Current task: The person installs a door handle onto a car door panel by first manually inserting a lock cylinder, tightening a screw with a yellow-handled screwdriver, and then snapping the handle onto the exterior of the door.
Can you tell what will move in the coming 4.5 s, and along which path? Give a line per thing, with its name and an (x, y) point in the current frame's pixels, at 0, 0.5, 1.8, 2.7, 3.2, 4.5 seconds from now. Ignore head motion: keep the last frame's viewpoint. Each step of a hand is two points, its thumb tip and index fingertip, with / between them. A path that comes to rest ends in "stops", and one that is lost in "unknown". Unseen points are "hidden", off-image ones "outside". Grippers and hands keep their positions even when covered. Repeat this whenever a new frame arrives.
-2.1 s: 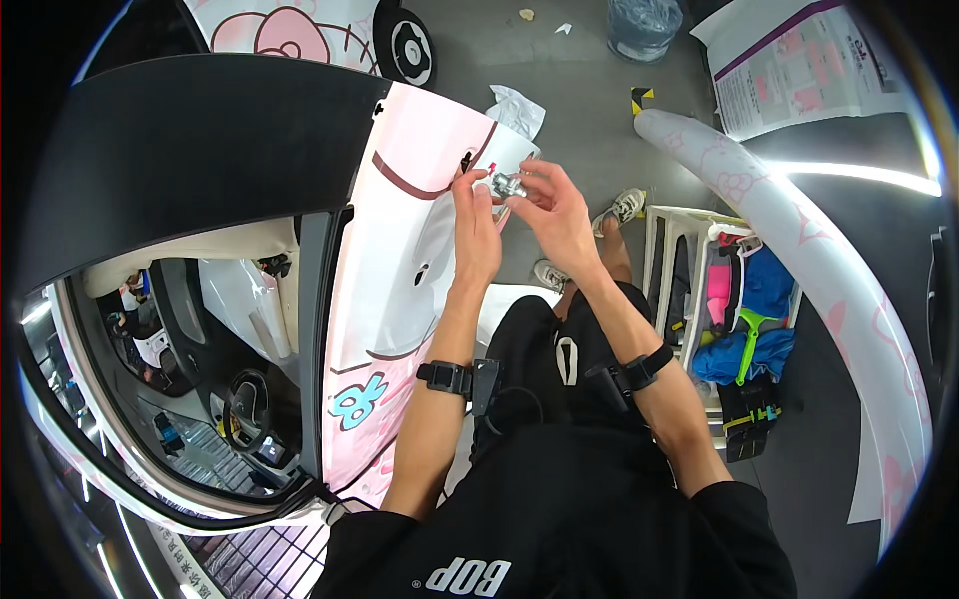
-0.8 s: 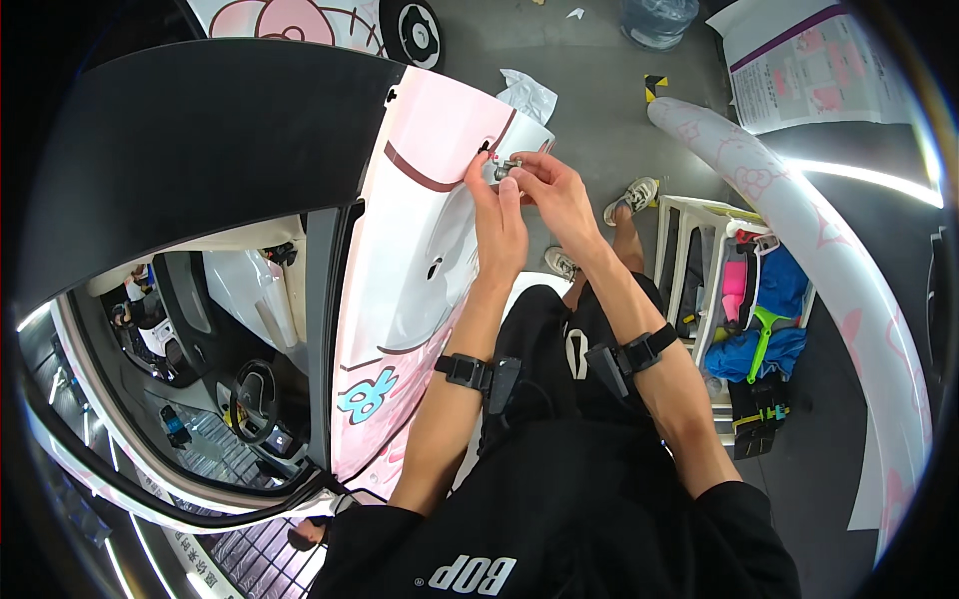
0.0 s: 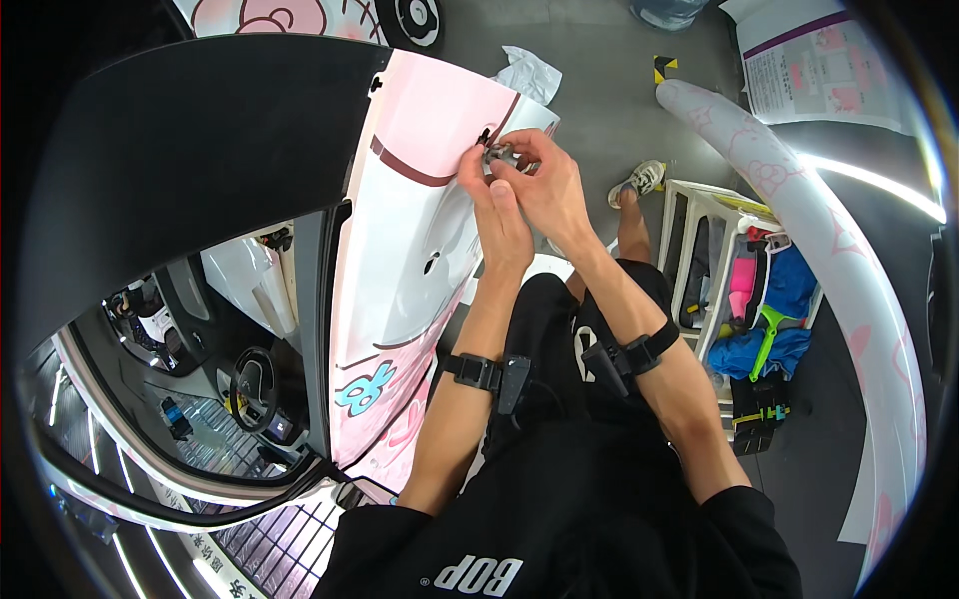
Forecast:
silver metal lock cylinder: (502, 156) (509, 156) (511, 184) (504, 191) hidden hidden
left hand: (499, 180)/(479, 146) (495, 177)/(490, 160) (480, 183)/(495, 159) (487, 177)/(494, 151) (495, 170)/(491, 149) (495, 165)/(490, 146)
right hand: (497, 164)/(506, 147) (493, 151)/(511, 151) (493, 182)/(486, 150) (496, 191)/(488, 169) (495, 202)/(486, 157) (504, 193)/(484, 159)

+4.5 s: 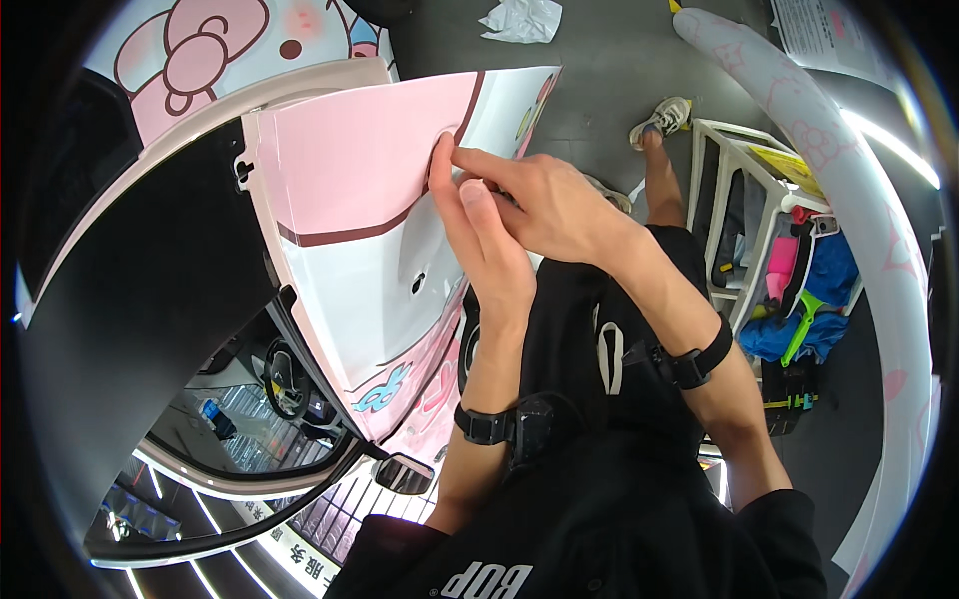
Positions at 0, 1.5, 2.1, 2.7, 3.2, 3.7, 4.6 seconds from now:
silver metal lock cylinder: hidden (511, 203) (534, 196) (537, 197) (530, 153) (534, 159) (499, 167)
left hand: (464, 184)/(461, 144) (484, 200)/(470, 168) (487, 204)/(513, 206) (462, 198)/(498, 206) (473, 212)/(449, 176) (488, 157)/(446, 133) (503, 169)/(455, 142)
right hand: (489, 200)/(458, 159) (509, 189)/(466, 160) (502, 172)/(453, 154) (504, 178)/(457, 155) (519, 160)/(498, 139) (525, 155)/(510, 128) (471, 163)/(474, 146)

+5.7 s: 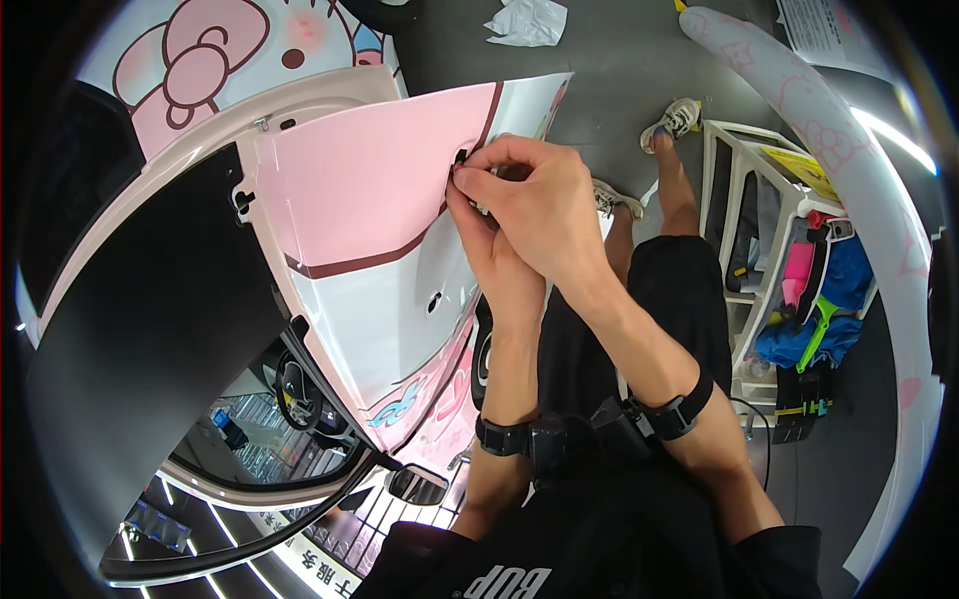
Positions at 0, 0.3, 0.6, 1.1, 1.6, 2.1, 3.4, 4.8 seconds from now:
silver metal lock cylinder: (506, 172) (497, 174) (490, 181) (497, 180) (489, 165) (490, 169) (486, 160) (473, 133)
left hand: (518, 191)/(464, 157) (516, 191)/(465, 155) (509, 189)/(461, 154) (480, 197)/(454, 161) (457, 198)/(452, 167) (453, 199)/(468, 158) (455, 179)/(470, 143) (449, 126)/(450, 107)
right hand: (467, 176)/(474, 177) (472, 175)/(476, 163) (473, 175)/(473, 162) (484, 190)/(475, 166) (481, 184)/(484, 151) (470, 185)/(472, 164) (490, 177)/(483, 146) (685, 362)/(682, 350)

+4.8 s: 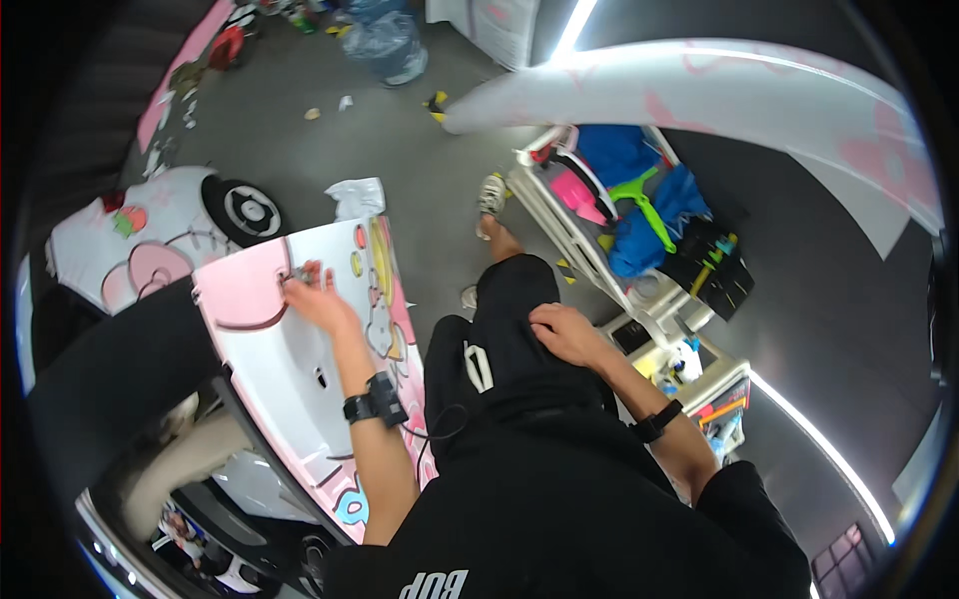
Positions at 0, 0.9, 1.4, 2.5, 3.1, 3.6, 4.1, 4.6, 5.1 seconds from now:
yellow-handled screwdriver: hidden hidden hidden hidden hidden hidden hidden (377, 458) (433, 319)
left hand: (287, 277)/(291, 271) (402, 392)/(402, 385) (437, 408)/(435, 392) (449, 378)/(448, 358) (451, 379)/(451, 358) (454, 375)/(455, 354) (452, 408)/(450, 388) (376, 459)/(365, 449) (376, 327)/(352, 301)
right hand: (536, 327)/(534, 324) (544, 317)/(543, 311) (559, 318)/(541, 302) (542, 292)/(535, 282) (546, 291)/(540, 282) (542, 298)/(538, 290) (552, 297)/(540, 288) (515, 343)/(497, 311) (416, 321)/(418, 315)

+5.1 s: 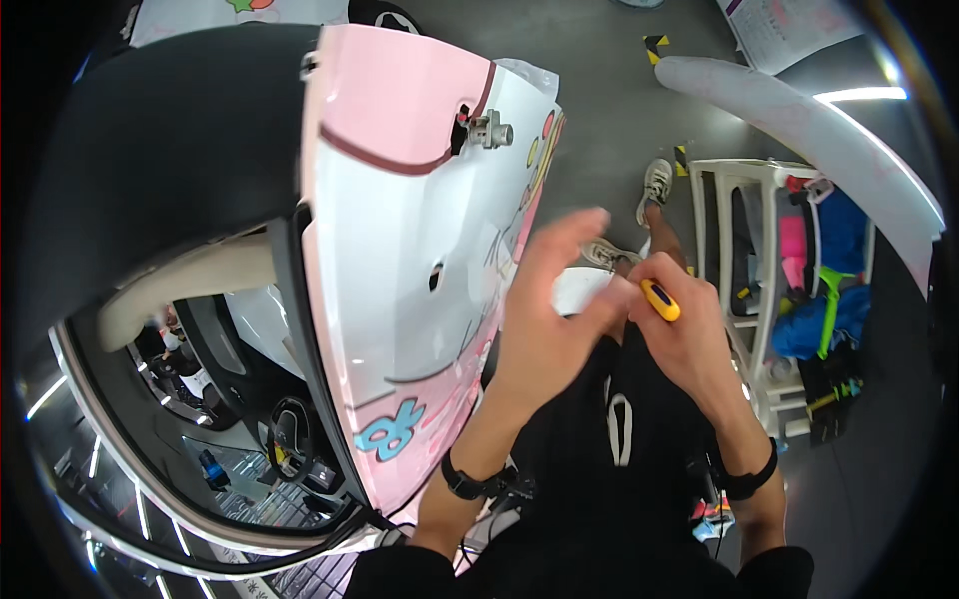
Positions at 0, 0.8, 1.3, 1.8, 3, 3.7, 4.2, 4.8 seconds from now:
silver metal lock cylinder: (490, 132) (472, 131) (466, 137) (471, 132) stops
yellow-handled screwdriver: (656, 297) (563, 126) (539, 117) (538, 125) (532, 147) (537, 136) (522, 141) (523, 146)
left hand: (605, 272)/(580, 208) (447, 146)/(478, 129) (440, 148)/(477, 129) (444, 131)/(484, 122) (473, 176)/(463, 160) (505, 121)/(458, 118) (492, 117)/(458, 119) (499, 126)/(450, 128)
right hand: (632, 285)/(638, 278) (573, 121)/(554, 109) (535, 120)/(531, 119) (528, 127)/(526, 118) (505, 164)/(495, 116) (517, 148)/(495, 110) (506, 151)/(488, 109) (512, 155)/(495, 117)

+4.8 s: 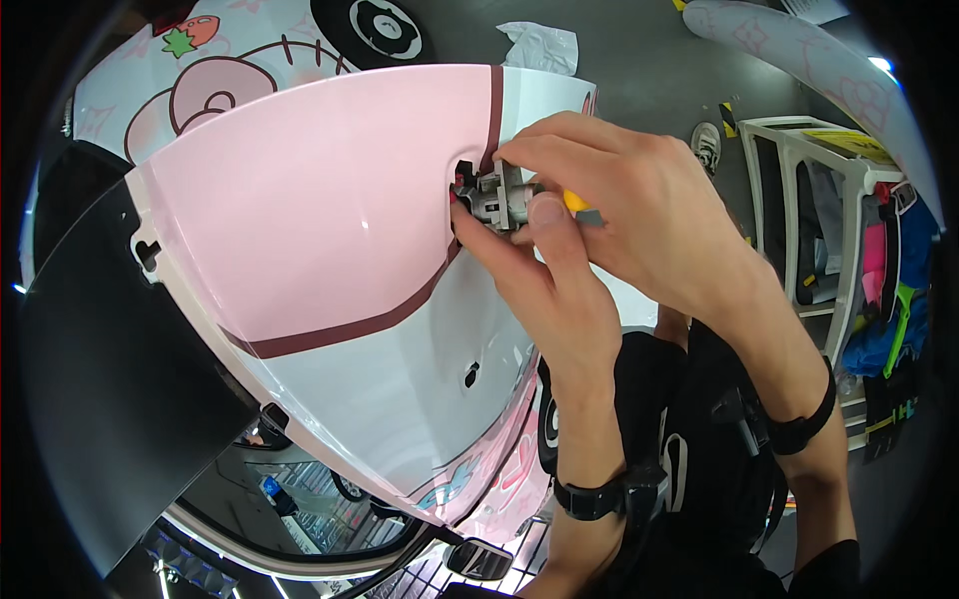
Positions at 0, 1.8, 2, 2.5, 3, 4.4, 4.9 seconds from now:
yellow-handled screwdriver: (575, 201) (724, 209) (721, 176) (591, 211) (556, 230) (572, 194) (537, 228)
left hand: (537, 193)/(457, 179) (516, 192)/(479, 170) (510, 192)/(481, 174) (568, 192)/(438, 198) (601, 194)/(453, 185) (538, 193)/(456, 180) (603, 201)/(455, 184)
right hand: (559, 214)/(525, 159) (787, 135)/(751, 142) (729, 153)/(705, 136) (583, 250)/(569, 183) (553, 254)/(538, 205) (542, 220)/(530, 160) (510, 236)/(513, 167)

